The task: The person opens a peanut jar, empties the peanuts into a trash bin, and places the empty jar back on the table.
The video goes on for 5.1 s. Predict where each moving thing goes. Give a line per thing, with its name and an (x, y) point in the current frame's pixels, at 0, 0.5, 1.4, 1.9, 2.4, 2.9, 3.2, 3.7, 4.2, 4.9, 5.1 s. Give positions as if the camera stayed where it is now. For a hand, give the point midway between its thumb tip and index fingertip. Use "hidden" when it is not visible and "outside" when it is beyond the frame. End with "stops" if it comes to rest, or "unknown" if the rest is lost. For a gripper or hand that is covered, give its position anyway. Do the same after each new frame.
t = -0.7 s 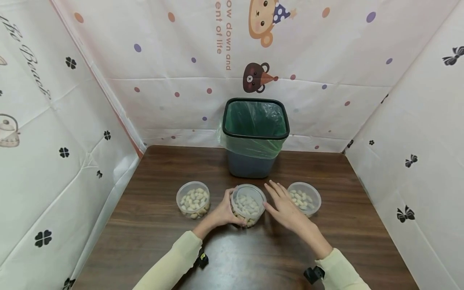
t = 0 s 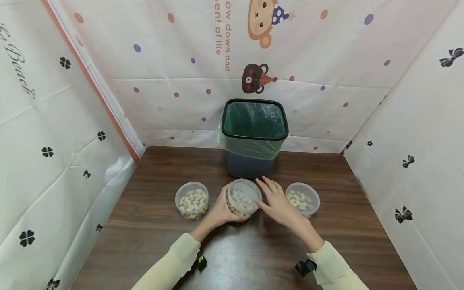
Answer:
clear plastic peanut jar: (241, 202) (234, 197) (228, 189) (228, 194) (227, 189) (227, 187) (228, 190) (229, 189) (228, 186) stops
round clear plastic lid: (245, 196) (241, 193) (238, 187) (237, 192) (237, 187) (236, 186) (237, 189) (244, 189) (260, 191) (255, 198) (254, 203)
left hand: (240, 200) (237, 198) (234, 191) (236, 193) (233, 189) (233, 189) (234, 191) (231, 191) (224, 189) stops
right hand: (257, 190) (241, 187) (234, 188) (232, 198) (235, 181) (232, 184) (233, 192) (240, 193) (257, 190) (261, 199) (260, 203)

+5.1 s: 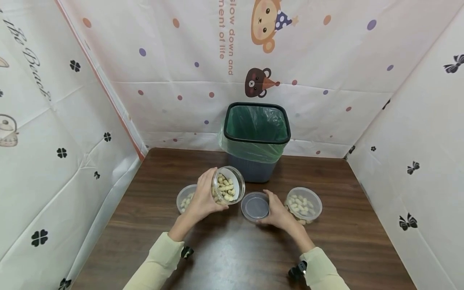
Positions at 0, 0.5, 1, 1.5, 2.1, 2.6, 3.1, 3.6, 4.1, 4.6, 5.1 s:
clear plastic peanut jar: (228, 186) (237, 186) (241, 182) (234, 176) (220, 135) (227, 114) (238, 113) (243, 113) (245, 111) (246, 114) (246, 115)
left hand: (223, 189) (233, 189) (236, 185) (230, 178) (217, 139) (222, 115) (235, 110) (242, 104) (241, 105) (243, 108) (245, 110)
right hand: (262, 207) (266, 200) (295, 147) (288, 135) stops

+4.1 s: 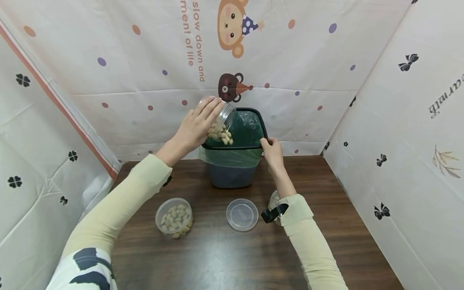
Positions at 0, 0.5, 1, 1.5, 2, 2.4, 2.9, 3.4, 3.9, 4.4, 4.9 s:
left hand: (214, 111) (216, 114) (219, 116) (220, 118) (221, 118) (222, 123) (228, 129) (224, 122) (229, 121) (223, 119) (225, 125)

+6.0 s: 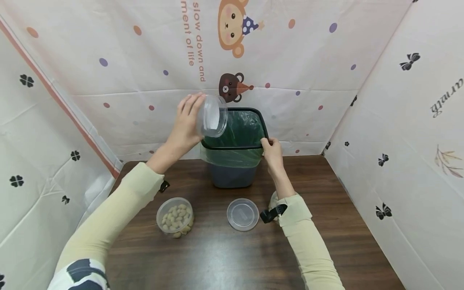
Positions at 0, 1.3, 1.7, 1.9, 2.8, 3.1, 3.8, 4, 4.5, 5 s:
clear plastic peanut jar: (212, 116) (190, 195) (204, 211) (207, 214) (206, 205) (204, 202) (208, 200) (207, 200) (206, 207) (206, 207)
left hand: (204, 115) (194, 197) (208, 213) (212, 216) (209, 209) (208, 207) (211, 205) (209, 205) (193, 203) (165, 215)
right hand: (266, 138) (257, 179) (252, 191) (251, 192) (253, 193) (253, 193) (249, 201) (250, 202) (244, 196) (221, 189)

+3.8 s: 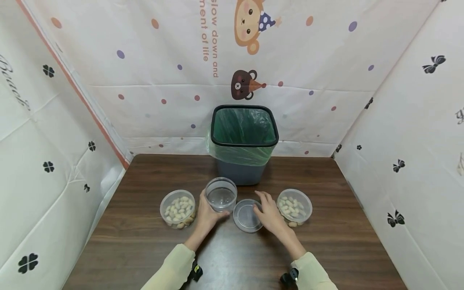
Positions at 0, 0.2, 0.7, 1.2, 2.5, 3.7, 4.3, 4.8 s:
clear plastic peanut jar: (221, 196) (220, 196) (230, 207) stops
clear plastic peanut jar: (178, 210) (178, 210) (178, 210) (178, 210) (176, 203) (190, 184) (202, 185) (223, 181)
round clear plastic lid: (178, 205) (178, 205) (178, 205) (178, 205) (177, 199) (193, 180) (208, 180) (232, 180)
left hand: (219, 202) (217, 202) (202, 198) (173, 209) (169, 203) (187, 187) (205, 187) (228, 187)
right hand: (257, 200) (258, 200) (252, 194) (230, 186) (208, 180) (204, 176) (205, 176) (225, 178)

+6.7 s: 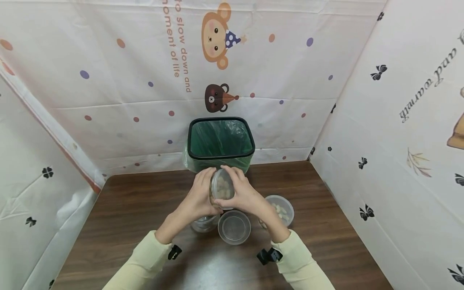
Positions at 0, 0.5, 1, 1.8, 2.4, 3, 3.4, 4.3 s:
clear plastic peanut jar: (215, 190) (212, 193) (212, 190) (207, 188) (179, 184) (156, 174) (148, 172) (155, 174)
round clear plastic lid: (223, 188) (220, 191) (221, 186) (220, 185) (211, 194) (178, 210) (166, 216) (166, 216)
left hand: (220, 192) (218, 193) (216, 191) (207, 190) (174, 187) (150, 178) (143, 175) (150, 177)
right hand: (219, 184) (216, 192) (218, 178) (215, 187) (208, 193) (175, 208) (163, 215) (166, 215)

